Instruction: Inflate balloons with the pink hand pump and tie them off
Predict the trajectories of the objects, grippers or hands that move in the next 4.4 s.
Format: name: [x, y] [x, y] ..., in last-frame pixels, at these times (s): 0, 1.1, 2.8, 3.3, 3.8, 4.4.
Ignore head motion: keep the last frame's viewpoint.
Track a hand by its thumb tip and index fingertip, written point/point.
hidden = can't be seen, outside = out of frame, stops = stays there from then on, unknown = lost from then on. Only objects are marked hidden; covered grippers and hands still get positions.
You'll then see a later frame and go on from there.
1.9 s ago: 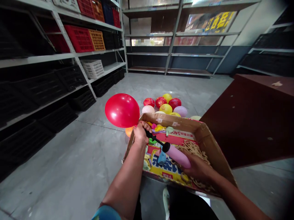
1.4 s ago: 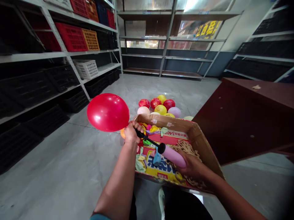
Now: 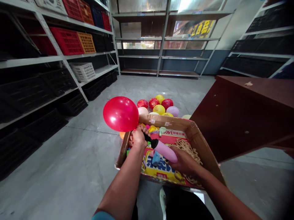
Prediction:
red balloon: [121, 114] hidden hidden [123, 112] [149, 113] [193, 114]
pink hand pump: [163, 150] [169, 150] hidden [170, 151] [167, 164] [167, 164]
right hand: [171, 163]/[168, 154] [180, 167]/[174, 154] unknown

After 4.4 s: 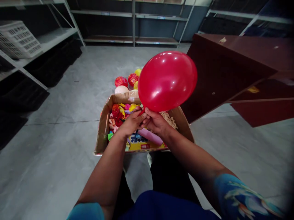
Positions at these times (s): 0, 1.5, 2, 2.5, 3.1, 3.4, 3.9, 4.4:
red balloon: [167, 81] [123, 84] [134, 87] [147, 86] [143, 88] [161, 97] [136, 84] [136, 86]
piece of beige cord: hidden hidden [159, 116] [149, 109] [145, 102] [124, 101] [131, 113] [132, 110]
left hand: [149, 115]/[147, 120] [128, 105]/[129, 107] [129, 103]/[132, 106] [139, 105]/[142, 109] [139, 108]/[140, 113] [143, 113]/[139, 115] [133, 109]/[132, 112] [135, 109]/[132, 112]
right hand: [145, 108]/[141, 112] [155, 128]/[156, 128] [159, 115]/[162, 115] [157, 107]/[159, 107] [152, 101]/[156, 103] [126, 102]/[126, 97] [140, 111]/[139, 116] [131, 111]/[132, 114]

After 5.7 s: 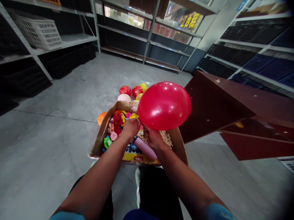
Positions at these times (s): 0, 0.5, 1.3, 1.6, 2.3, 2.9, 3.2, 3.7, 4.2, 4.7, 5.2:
red balloon: [164, 106] [150, 109] [140, 109] [144, 108] [141, 104] [144, 102] [138, 102] [142, 102] [141, 103] stops
right hand: [143, 123]/[145, 126] [145, 125]/[141, 126] [143, 122]/[145, 124] [145, 120]/[145, 122] [144, 118]/[143, 119] [142, 120]/[140, 120] [142, 121]/[139, 121] [142, 120]/[141, 122] [141, 120]/[140, 121] [143, 120]/[145, 123] [149, 121]/[152, 122]

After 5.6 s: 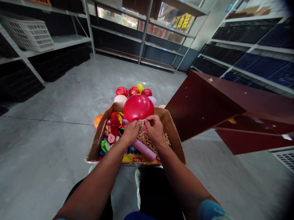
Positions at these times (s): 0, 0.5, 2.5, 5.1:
red balloon: [138, 108] [135, 112] [164, 104] [164, 104]
piece of beige cord: [143, 123] [148, 120] hidden hidden
left hand: [141, 121]/[142, 127] [146, 128]/[143, 134] [139, 125]/[141, 126] [149, 127]/[147, 120]
right hand: [146, 120]/[149, 119] [150, 117]/[151, 118] [145, 120]/[146, 120] [182, 165]/[185, 159]

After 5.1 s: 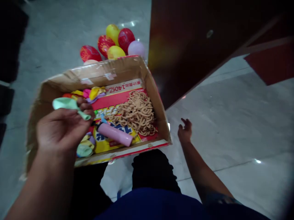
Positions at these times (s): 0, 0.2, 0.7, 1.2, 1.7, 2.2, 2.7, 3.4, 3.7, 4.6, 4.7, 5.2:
pink hand pump: [113, 134] [113, 134] [105, 131] [109, 122] [107, 130] [105, 129] [101, 130] [94, 130] [89, 130] [97, 124] [94, 124] [113, 126]
pale mint-green balloon: [67, 105] [51, 105] outside outside outside outside outside outside outside outside outside outside
left hand: [79, 113]/[72, 101] [73, 110]/[63, 98] [6, 112]/outside outside outside outside outside outside outside outside outside outside
right hand: [181, 126]/[185, 118] [191, 120]/[207, 109] [102, 142]/[102, 133] [103, 142]/[103, 129] [101, 151]/[97, 137] [98, 151]/[95, 136] [92, 154]/[88, 133] [81, 155]/[81, 132] [75, 157]/[72, 133] [92, 147]/[92, 133] [89, 148]/[87, 134] [111, 147]/[108, 138]

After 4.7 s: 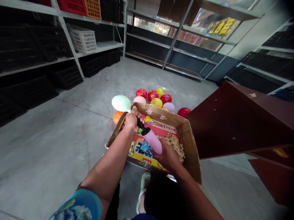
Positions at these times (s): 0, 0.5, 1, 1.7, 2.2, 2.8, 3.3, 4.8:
pink hand pump: [152, 139] [159, 148] [149, 138] [151, 140] [158, 145] [151, 140] [155, 145] [158, 146]
pale mint-green balloon: [121, 103] [113, 102] [115, 100] [119, 106] [101, 100] [117, 104] [106, 101] [97, 96]
left hand: [136, 106]/[135, 115] [130, 103]/[130, 112] [131, 102]/[130, 113] [137, 108]/[136, 118] [124, 102]/[123, 112] [136, 107]/[135, 118] [129, 105]/[127, 114] [125, 102]/[123, 112]
right hand: [155, 152]/[156, 143] [164, 161]/[162, 154] [152, 150]/[152, 142] [154, 152]/[154, 143] [164, 157]/[161, 149] [156, 154]/[156, 145] [162, 158]/[159, 149] [163, 160]/[160, 151]

